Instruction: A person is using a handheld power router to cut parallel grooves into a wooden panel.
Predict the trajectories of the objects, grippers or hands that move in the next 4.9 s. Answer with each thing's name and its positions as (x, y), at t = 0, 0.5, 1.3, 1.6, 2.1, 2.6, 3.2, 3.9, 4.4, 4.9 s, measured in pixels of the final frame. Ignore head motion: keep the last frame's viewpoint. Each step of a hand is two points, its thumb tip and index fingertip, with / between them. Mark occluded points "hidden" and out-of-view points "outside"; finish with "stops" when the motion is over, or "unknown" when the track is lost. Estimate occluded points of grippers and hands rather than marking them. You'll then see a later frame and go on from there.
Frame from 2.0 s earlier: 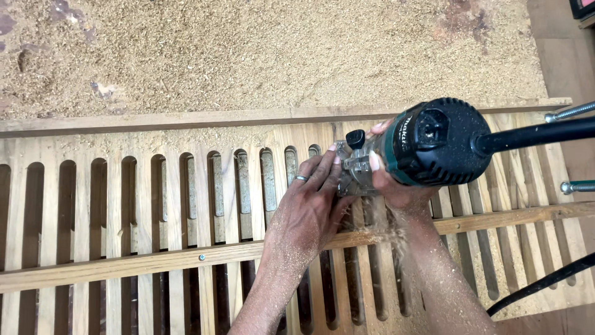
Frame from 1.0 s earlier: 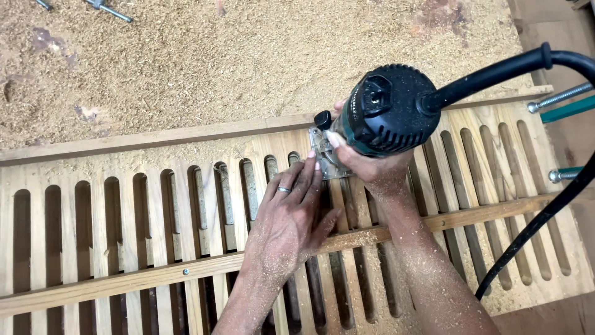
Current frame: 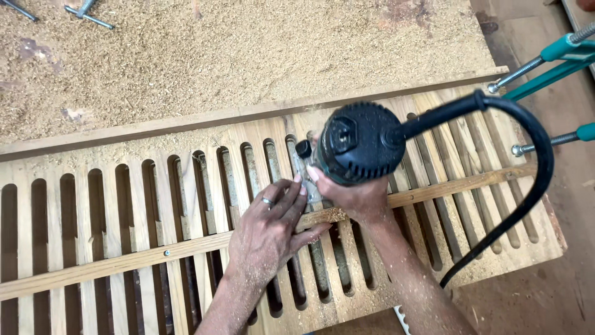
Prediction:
black and teal Makita trim router: (351, 148) (349, 122) (361, 154) (364, 151) (364, 167) (363, 154) (344, 101) (359, 142) (374, 168) (366, 170)
left hand: (329, 228)/(303, 189) (353, 225)/(354, 202) (330, 225)/(302, 158) (327, 229)/(301, 151) (323, 236)/(298, 155) (332, 238)/(293, 151) (339, 236)/(295, 149) (339, 233)/(289, 146) (341, 231)/(293, 163) (300, 157)/(305, 137)
right hand: (313, 174)/(336, 123) (306, 155)/(313, 132) (315, 176)/(323, 149) (317, 174)/(323, 145) (317, 181)/(326, 148) (314, 170)/(326, 135) (303, 119)/(314, 95) (329, 159)/(336, 129) (325, 184)/(341, 149) (328, 183)/(351, 145)

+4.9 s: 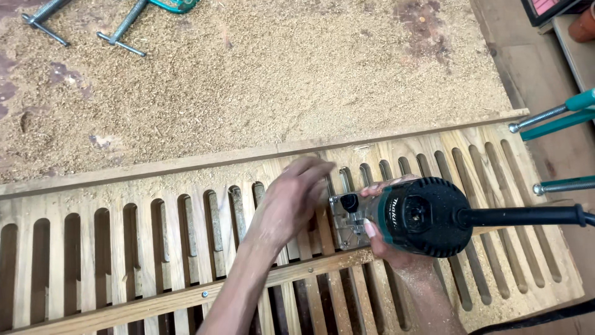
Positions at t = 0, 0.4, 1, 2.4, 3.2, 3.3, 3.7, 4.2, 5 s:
black and teal Makita trim router: (411, 217) (416, 215) (421, 212) (390, 153) (395, 180) (397, 190) (400, 201) (392, 169) (382, 135)
left hand: (331, 191)/(336, 171) (323, 131)/(326, 134) (322, 162)/(356, 142) (360, 222)/(334, 180) (361, 269)/(340, 196) (363, 267)/(340, 203) (359, 264)/(337, 211) (368, 262)/(335, 197) (364, 265)/(328, 185)
right hand: (369, 225)/(395, 190) (369, 217)/(394, 183) (374, 215)/(398, 181) (351, 179)/(359, 149) (363, 213)/(380, 163) (357, 210)/(365, 178) (359, 217)/(365, 190) (356, 190)/(368, 156) (344, 151)/(347, 147)

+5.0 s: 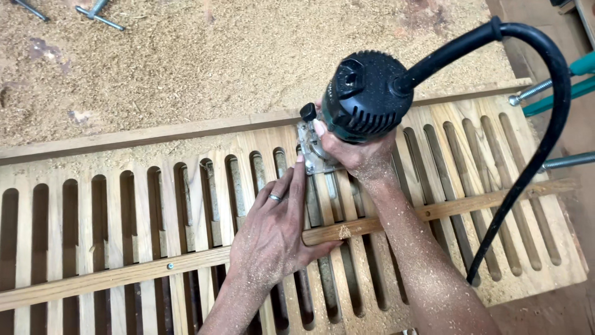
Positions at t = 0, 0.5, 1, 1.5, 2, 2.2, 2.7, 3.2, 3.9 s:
black and teal Makita trim router: (357, 105) (366, 148) (366, 136) (348, 109) (334, 113) (331, 109) (310, 107) (303, 115) (331, 125)
left hand: (339, 247)/(298, 161) (338, 242)/(303, 161) (323, 211)/(314, 155) (326, 201)/(311, 149) (326, 197)/(310, 155) (324, 194)/(314, 159) (302, 188)/(300, 160) (300, 200)/(289, 163) (304, 222)/(294, 164)
right hand: (317, 124)/(320, 119) (370, 166)/(342, 131) (325, 143)/(338, 139) (312, 122)/(324, 117) (306, 98)/(321, 100) (304, 93)/(314, 91) (280, 91)/(293, 84) (280, 103)/(291, 105) (285, 150)/(301, 112)

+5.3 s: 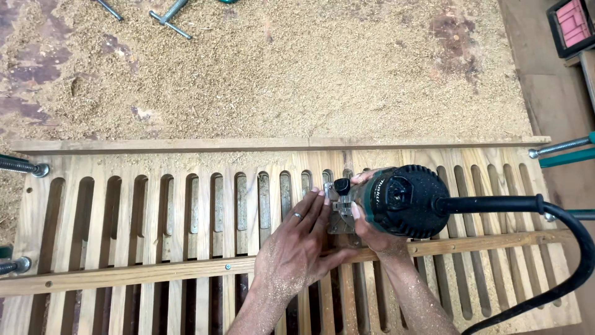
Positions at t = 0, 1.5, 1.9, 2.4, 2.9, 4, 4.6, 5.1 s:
black and teal Makita trim router: (395, 202) (387, 162) (390, 163) (391, 193) (385, 170) (393, 161) (397, 206) (395, 180)
left hand: (355, 257)/(326, 201) (347, 241)/(330, 196) (345, 239)/(336, 200) (341, 240)/(339, 224) (338, 231)/(335, 206) (339, 235)/(336, 192) (351, 271)/(336, 224) (381, 281)/(377, 244)
right hand: (353, 202)/(368, 178) (349, 166)/(365, 140) (347, 175)/(361, 151) (349, 204)/(361, 177) (347, 184)/(361, 156) (352, 176)/(365, 152) (352, 216)/(361, 190) (357, 195)/(372, 167)

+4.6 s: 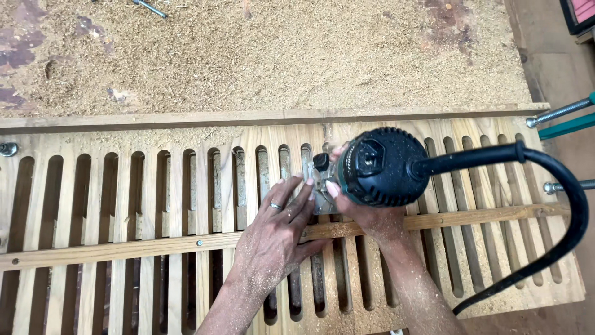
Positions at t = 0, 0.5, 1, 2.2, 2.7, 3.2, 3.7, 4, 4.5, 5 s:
black and teal Makita trim router: (374, 170) (366, 138) (368, 151) (373, 180) (373, 183) (370, 126) (367, 114) (370, 118) (373, 156) (377, 181)
left hand: (329, 242)/(312, 194) (359, 251)/(354, 213) (342, 242)/(337, 222) (326, 251)/(309, 162) (334, 251)/(307, 163) (345, 247)/(306, 156) (343, 248)/(309, 158) (341, 245)/(314, 159) (336, 247)/(302, 149) (332, 247)/(306, 150)
right hand: (327, 183)/(335, 155) (327, 157)/(341, 125) (327, 169)/(334, 144) (329, 189)/(339, 159) (329, 189)/(345, 160) (329, 139)/(358, 102) (324, 128)/(352, 93) (328, 142)/(351, 118) (330, 171)/(344, 153) (333, 194)/(348, 161)

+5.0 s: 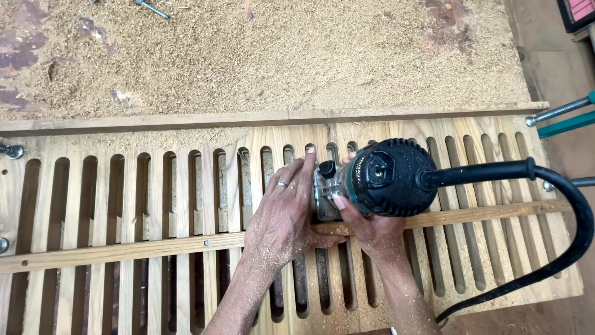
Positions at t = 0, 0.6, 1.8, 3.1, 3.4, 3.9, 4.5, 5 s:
black and teal Makita trim router: (380, 181) (377, 184) (380, 116) (386, 194) (383, 197) (376, 131) (378, 117) (380, 129)
left hand: (336, 245)/(310, 151) (342, 244)/(312, 152) (347, 245)/(320, 165) (343, 246)/(316, 200) (349, 241)/(315, 187) (356, 244)/(315, 174) stops
right hand: (338, 194)/(352, 161) (335, 198)/(354, 160) (338, 137)/(370, 110) (340, 204)/(353, 169) (336, 204)/(359, 168) (333, 148)/(375, 111) (334, 136)/(353, 108) (338, 140)/(358, 110)

